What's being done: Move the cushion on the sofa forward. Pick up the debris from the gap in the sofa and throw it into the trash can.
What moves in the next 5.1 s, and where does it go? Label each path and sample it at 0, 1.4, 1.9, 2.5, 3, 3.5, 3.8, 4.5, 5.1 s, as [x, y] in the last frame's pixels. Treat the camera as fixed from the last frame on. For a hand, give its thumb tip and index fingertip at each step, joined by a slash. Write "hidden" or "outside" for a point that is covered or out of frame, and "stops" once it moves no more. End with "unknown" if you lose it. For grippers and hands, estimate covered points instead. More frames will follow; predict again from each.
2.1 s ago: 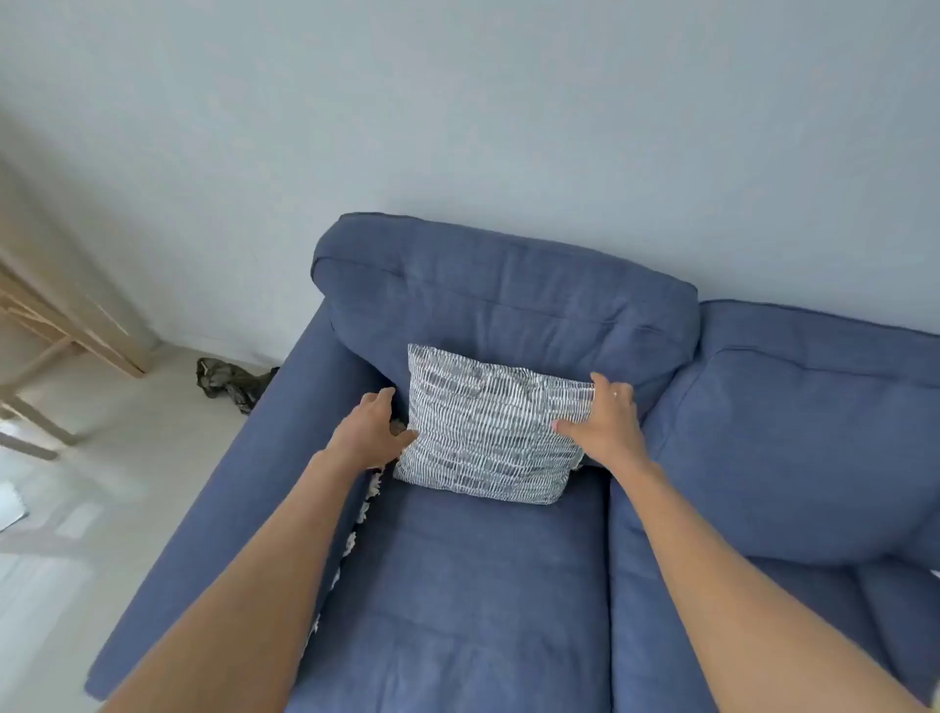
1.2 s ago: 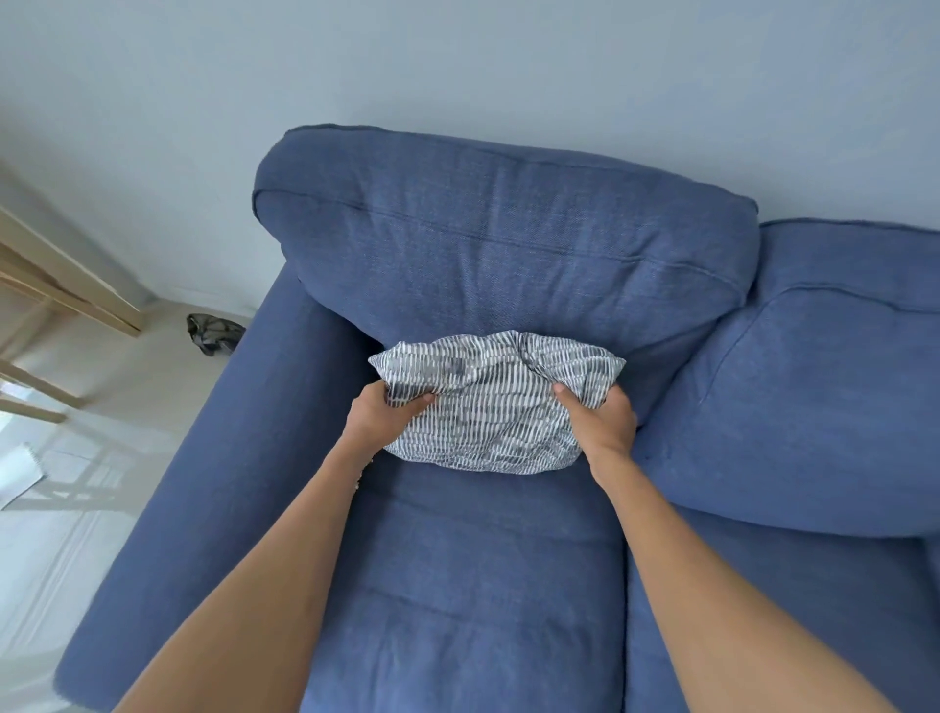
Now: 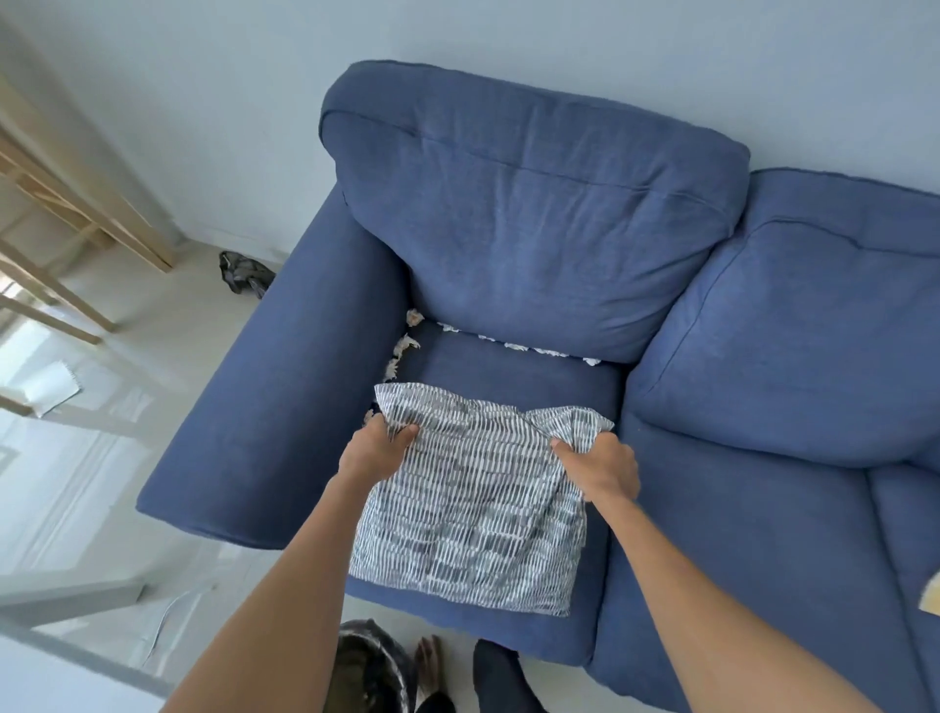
striped cushion: [477, 497] [489, 473] stops
small crumpled white tissue: [592, 360] [592, 360] [594, 359] [590, 361] [571, 359] [484, 378] [405, 457] [334, 676] outside
small crumpled white tissue: [543, 351] [543, 351] [557, 352] [557, 356] [524, 353] [407, 384] [355, 476] outside [327, 708]
left hand: [414, 423]/[393, 429] [547, 360]/[535, 360] [565, 355]/[553, 360] [559, 359]/[556, 362] [533, 358]/[526, 363] [412, 393]/[406, 383] [349, 486]/[350, 493] outside outside
right hand: [554, 434]/[587, 458] [584, 364]/[598, 364] [588, 357]/[594, 361] [585, 360]/[590, 366] [567, 366]/[573, 365] [486, 373]/[490, 383] [406, 442]/[417, 456] [339, 659]/[352, 661] [333, 703]/[343, 702]

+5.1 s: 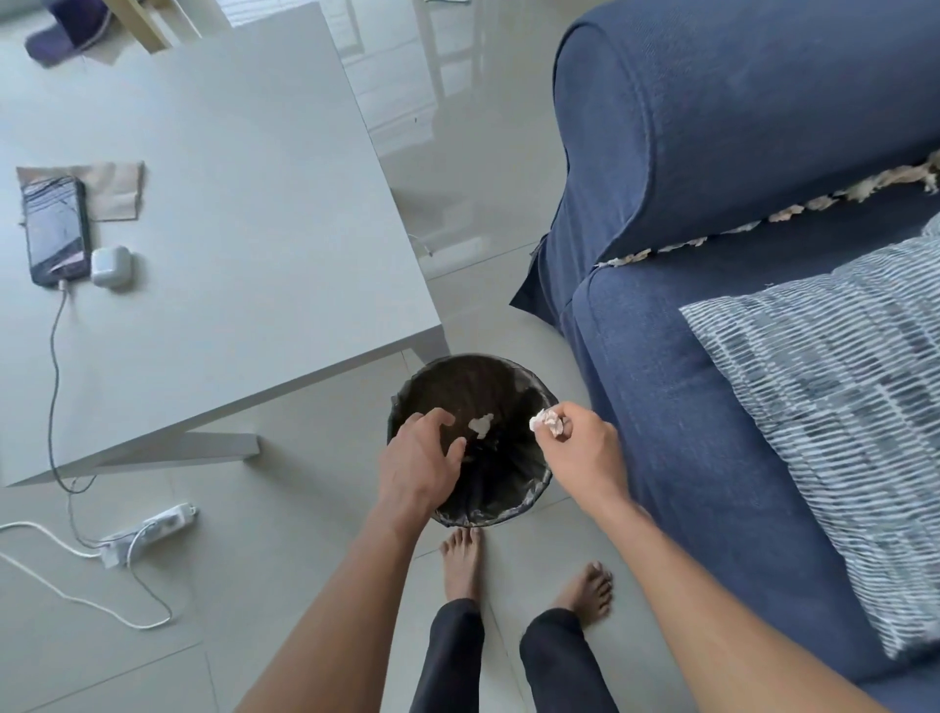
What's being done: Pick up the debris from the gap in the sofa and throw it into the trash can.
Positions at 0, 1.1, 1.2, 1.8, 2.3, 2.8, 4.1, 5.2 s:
small crumpled white tissue: outside outside outside outside outside outside outside [694, 289]
left hand: [459, 430]/[449, 411] [456, 397]/[446, 386] [487, 366]/[478, 355] outside/[923, 185] outside outside outside [729, 277]/[704, 297]
right hand: [541, 421]/[547, 431] [555, 395]/[566, 375] [604, 349]/[616, 327] outside outside outside outside [938, 241]/[912, 248]

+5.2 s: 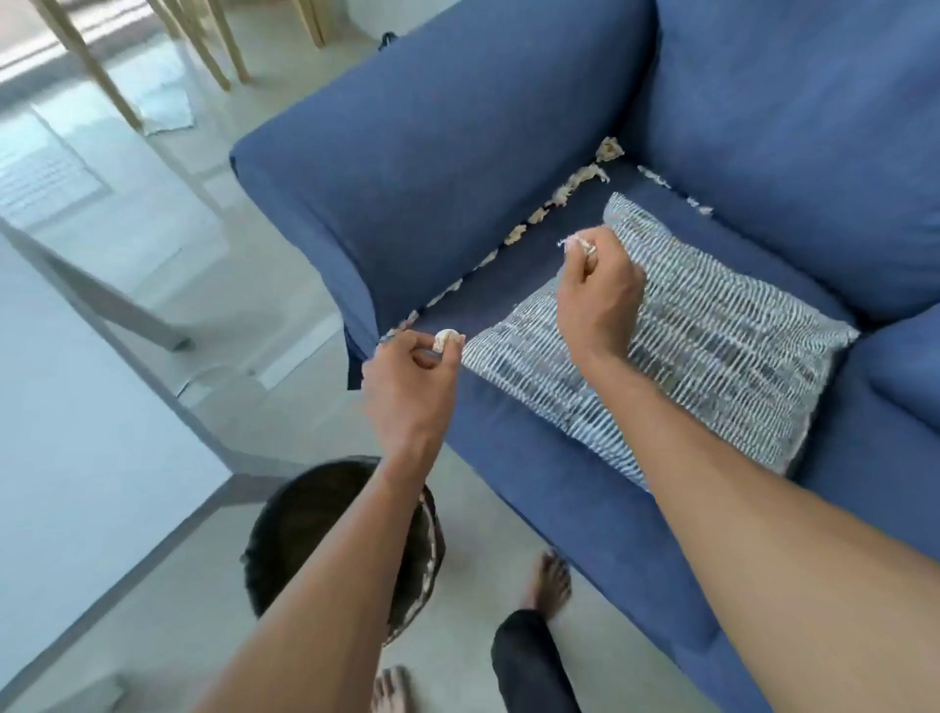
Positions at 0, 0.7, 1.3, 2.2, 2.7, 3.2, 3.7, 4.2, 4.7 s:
small crumpled white tissue: [446, 341] [331, 556] [364, 587] stops
small crumpled white tissue: [579, 247] [422, 490] [417, 506] [353, 554] stops
left hand: [453, 329]/[445, 353] [284, 587]/[282, 599] [286, 605]/[272, 593] [275, 601]/[269, 585] [543, 361]/[538, 344] [725, 237]/[705, 220] [660, 187]/[652, 182] [641, 180]/[634, 176] [652, 182]/[644, 178]
right hand: [580, 244]/[570, 254] [375, 533]/[377, 527] [364, 545]/[366, 540] [399, 516]/[412, 481] [684, 349]/[691, 332] [794, 272]/[803, 262] [695, 207]/[706, 221] [698, 203]/[699, 214] [722, 217]/[708, 216]

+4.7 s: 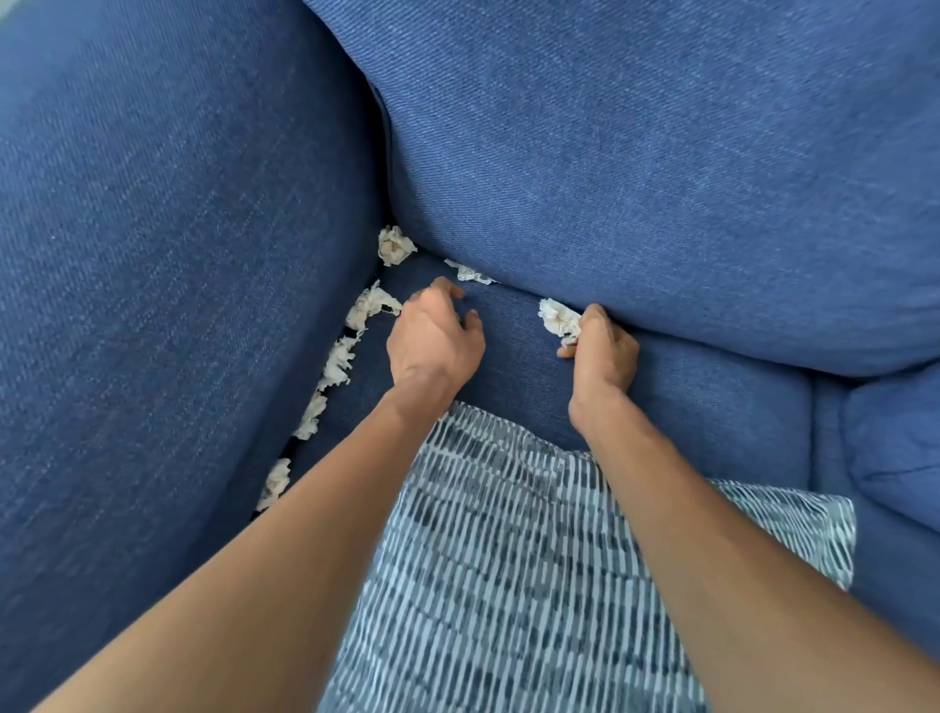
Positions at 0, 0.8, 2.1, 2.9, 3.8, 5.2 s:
crumpled white tissue: [560, 319] [559, 331] [530, 491] outside outside outside
crumpled white tissue: [468, 272] [474, 278] [317, 635] outside outside outside
left hand: [469, 306]/[457, 293] [474, 272]/[466, 277] [301, 668]/[302, 607] outside outside outside
right hand: [592, 317]/[570, 327] [586, 330]/[568, 336] [530, 511]/[527, 487] outside outside outside

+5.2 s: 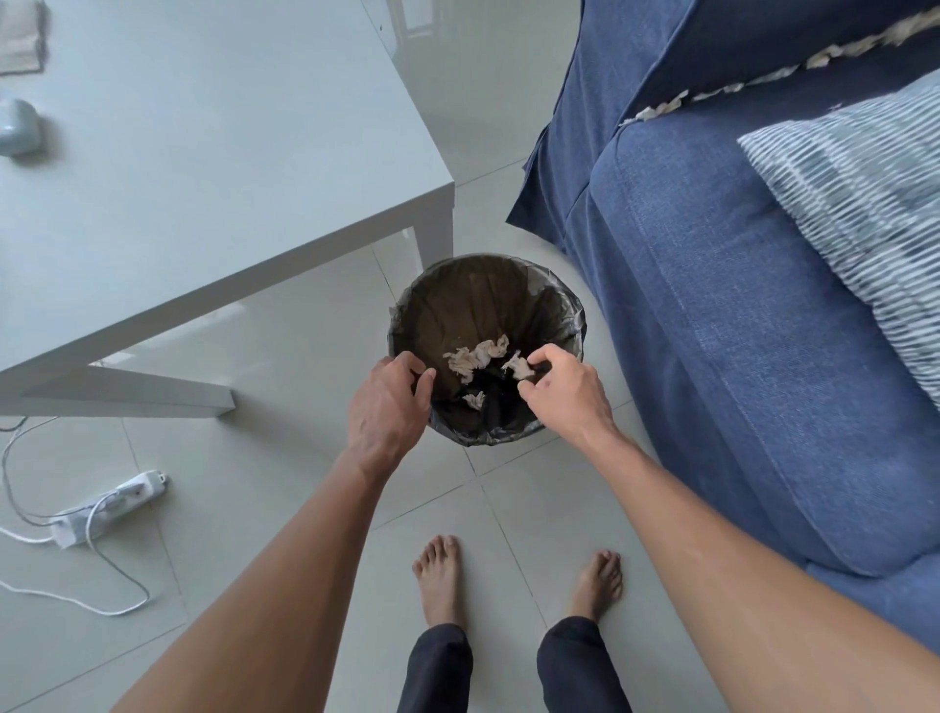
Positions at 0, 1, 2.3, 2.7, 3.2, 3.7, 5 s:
ragged white tissue: [911, 26] [911, 26] [911, 26] [911, 26] [937, 33] outside [801, 55]
left hand: [426, 365]/[423, 373] [902, 113]/[859, 122] outside outside outside outside [817, 41]/[800, 50]
right hand: [524, 379]/[528, 360] outside outside outside outside outside outside

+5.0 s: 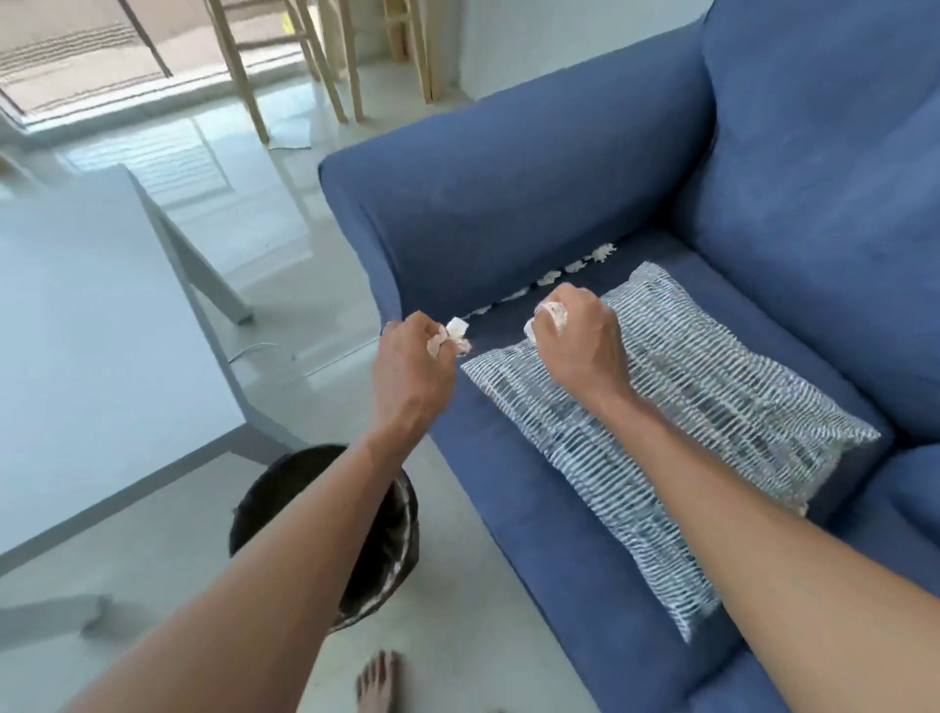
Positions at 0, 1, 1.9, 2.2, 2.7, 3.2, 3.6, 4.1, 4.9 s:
crumpled beige tissue ball: [546, 319] [353, 551] [337, 550] [337, 550] [337, 550] hidden hidden hidden hidden
ragged white tissue: [449, 337] [236, 561] [246, 557] [265, 572] [282, 566] hidden hidden hidden hidden
left hand: [438, 341]/[439, 340] [226, 557]/[219, 550] [238, 554]/[240, 542] [263, 575]/[267, 555] [270, 574]/[286, 549] [377, 455]/[369, 404] [538, 362]/[526, 304] [576, 287]/[577, 262] [568, 265]/[579, 258]
right hand: [545, 311]/[549, 317] [333, 577]/[336, 547] [351, 545]/[356, 522] [361, 546]/[363, 524] [366, 553]/[368, 528] [462, 409]/[485, 377] [642, 333]/[666, 308] [635, 255]/[644, 244] [611, 246]/[614, 246]

